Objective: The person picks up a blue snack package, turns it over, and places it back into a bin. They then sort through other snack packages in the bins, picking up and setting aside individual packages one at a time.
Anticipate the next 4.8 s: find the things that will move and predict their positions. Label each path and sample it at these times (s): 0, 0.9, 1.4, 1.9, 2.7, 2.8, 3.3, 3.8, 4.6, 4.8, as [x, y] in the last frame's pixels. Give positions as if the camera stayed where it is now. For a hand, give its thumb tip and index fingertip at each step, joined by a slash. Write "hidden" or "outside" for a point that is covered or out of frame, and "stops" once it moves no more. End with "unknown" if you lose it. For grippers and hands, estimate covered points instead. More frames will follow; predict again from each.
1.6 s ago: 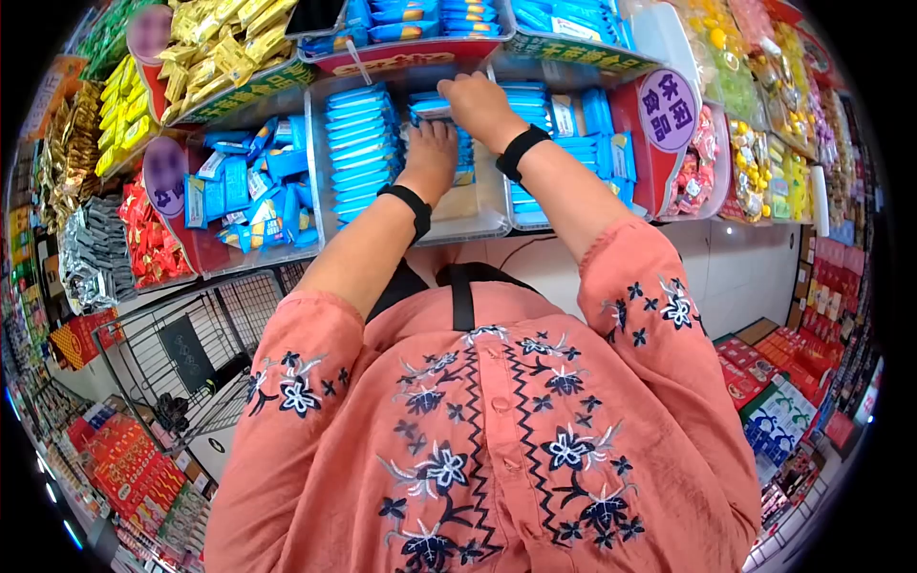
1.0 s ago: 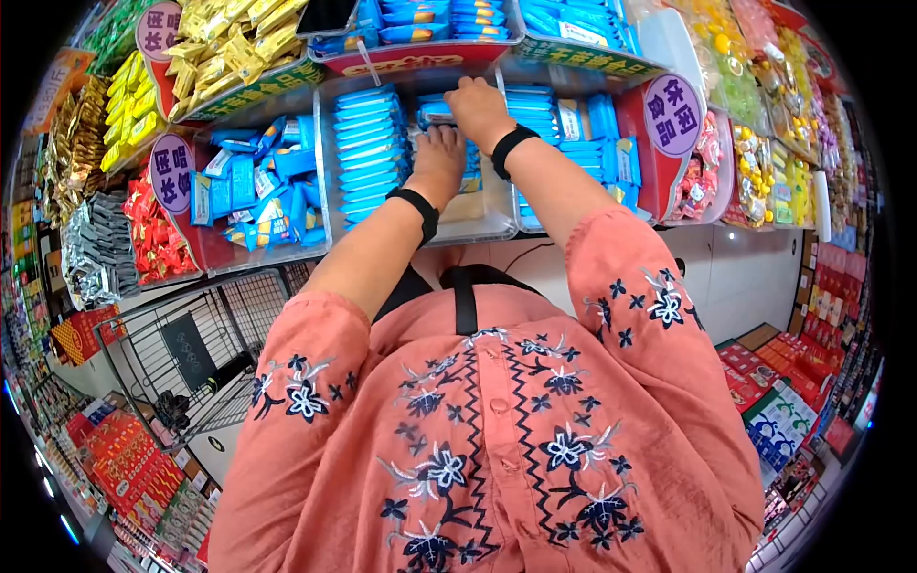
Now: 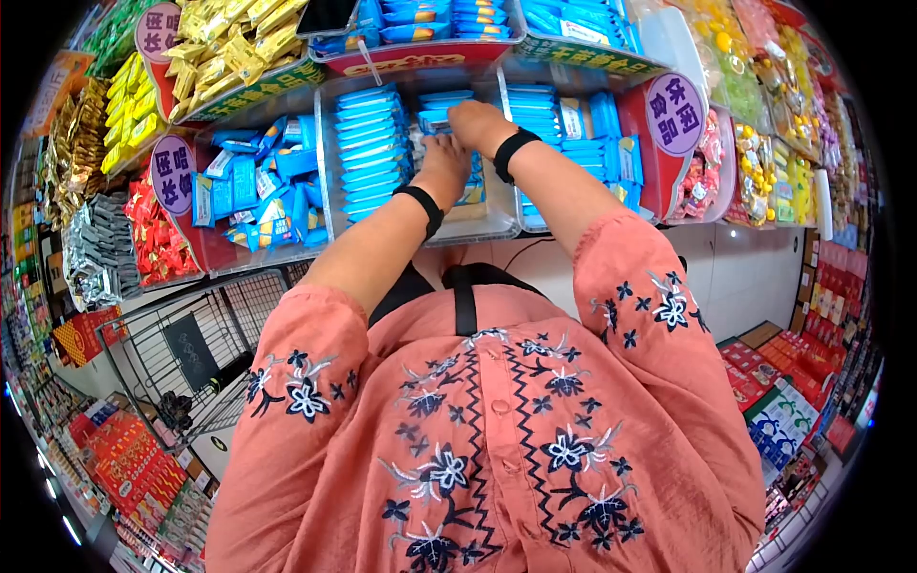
left hand: [454, 187]/[457, 147] [452, 178]/[446, 142] [459, 151]/[447, 139] [465, 152]/[454, 138] [464, 162]/[455, 149] [463, 163]/[454, 150] [250, 162]/[242, 158] [287, 188]/[266, 176] [187, 212]/[187, 211] [198, 217]/[199, 213]
right hand: [460, 137]/[460, 128] [461, 133]/[460, 117] [499, 134]/[488, 116] [505, 147]/[493, 130] [485, 146]/[479, 134] [483, 148]/[473, 135] [425, 154]/[416, 141] [379, 173]/[372, 160] [264, 175]/[273, 170] [255, 172]/[261, 175]

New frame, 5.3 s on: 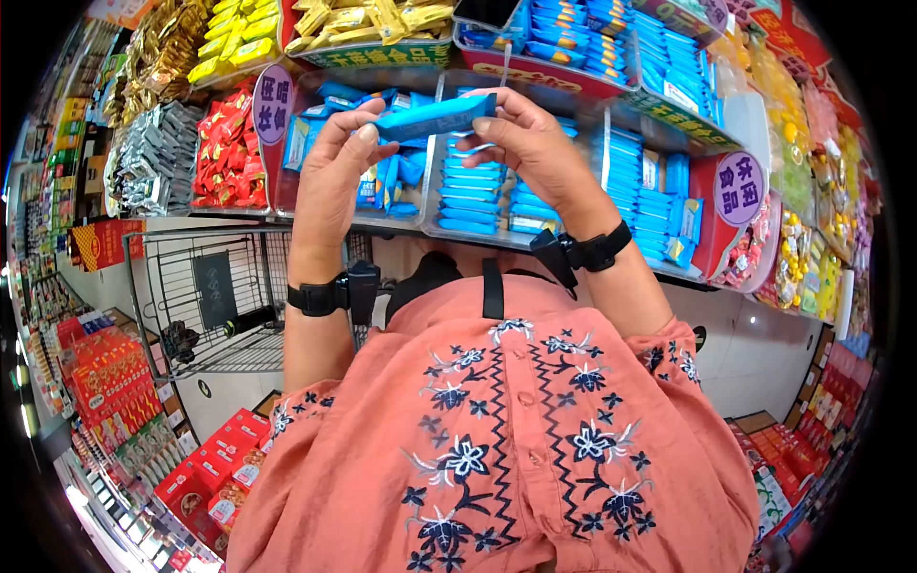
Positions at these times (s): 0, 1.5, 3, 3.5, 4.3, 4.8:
blue snack package: [434, 117] [514, 141] [480, 100] stops
blue snack package: hidden hidden [419, 109] [419, 109] [415, 108] [366, 98]
left hand: [366, 127]/[375, 115] [465, 137]/[461, 115] [379, 135]/[373, 132] [391, 132]/[388, 113] [418, 108]/[402, 108] [341, 104]/[353, 102]
right hand: [482, 117]/[466, 101] [568, 138]/[545, 116] [505, 98]/[505, 88] [509, 100]/[520, 89] [522, 138]/[521, 132] [450, 113]/[443, 105]

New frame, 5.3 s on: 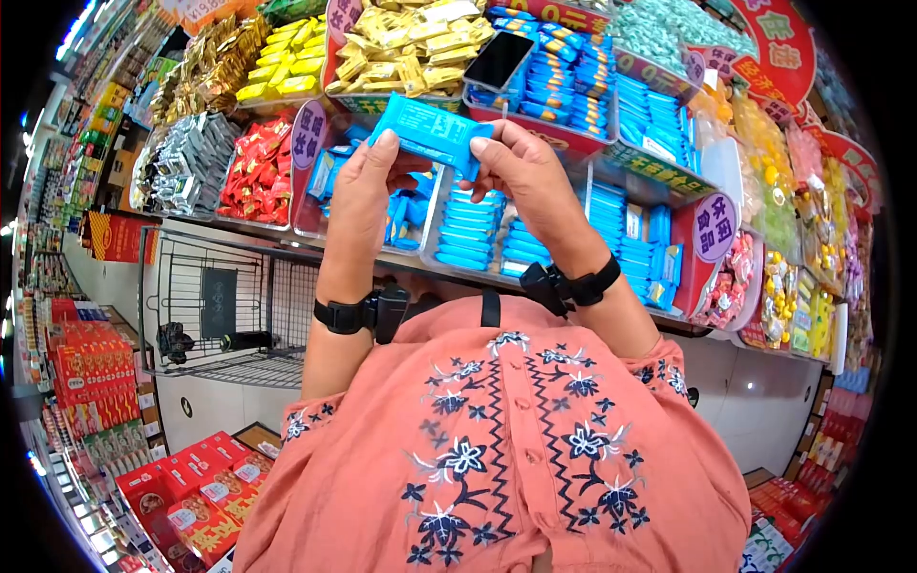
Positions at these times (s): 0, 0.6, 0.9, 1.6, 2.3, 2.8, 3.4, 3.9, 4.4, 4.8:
blue snack package: [431, 133] [479, 163] [443, 143] [488, 157] [479, 150] [489, 165] [471, 163] stops
blue snack package: hidden hidden hidden hidden hidden [422, 155] [422, 155] [427, 157] [403, 137] [432, 140]
left hand: [387, 134]/[414, 138] [462, 180]/[450, 134] [453, 173]/[461, 170] [482, 203]/[480, 182] [454, 182]/[459, 173] [415, 164]/[417, 168] [404, 151]/[401, 147] [420, 167]/[418, 149] [403, 159]/[387, 139] [432, 162]/[421, 123]
right hand: [480, 140]/[474, 150] [520, 159]/[508, 171] [534, 151]/[518, 142] [517, 146]/[502, 147] [514, 137]/[507, 132] [518, 168]/[515, 167] [500, 177]/[502, 181] [517, 185]/[517, 187] [501, 167]/[499, 169] [463, 140]/[455, 140]

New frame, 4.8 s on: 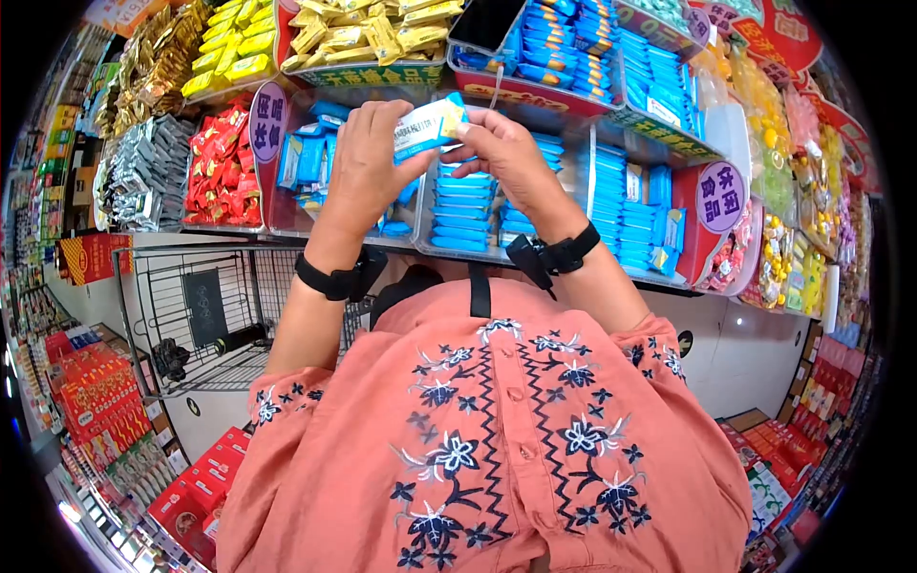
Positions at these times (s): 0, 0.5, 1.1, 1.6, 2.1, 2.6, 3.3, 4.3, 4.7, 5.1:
blue snack package: [424, 129] [454, 149] [460, 166] [456, 131] [459, 122] [467, 125] [477, 159] [469, 144] [474, 143] [476, 111]
right hand: [462, 125]/[450, 122] [492, 147]/[478, 137] [497, 158]/[492, 164] [488, 137]/[480, 135] [486, 126]/[483, 107] [490, 125]/[483, 130] [495, 157]/[496, 165] [483, 147]/[499, 152] [485, 144]/[494, 155] [493, 116]/[502, 123]

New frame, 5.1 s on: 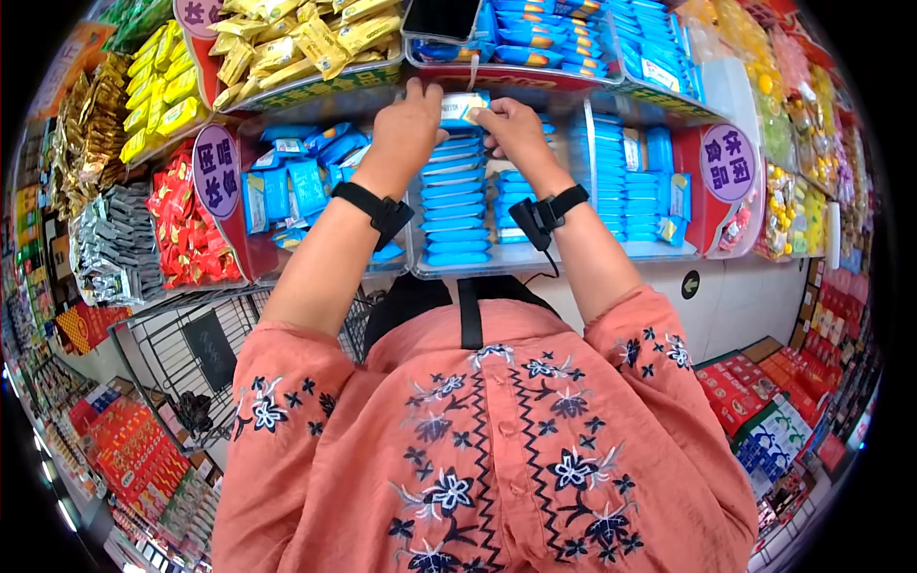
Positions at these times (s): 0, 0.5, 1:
left hand: [441, 131]/[436, 92] [349, 153]/[339, 139] [353, 166]/[341, 158]
right hand: [472, 111]/[482, 115] [499, 132]/[499, 134] [485, 152]/[481, 152]

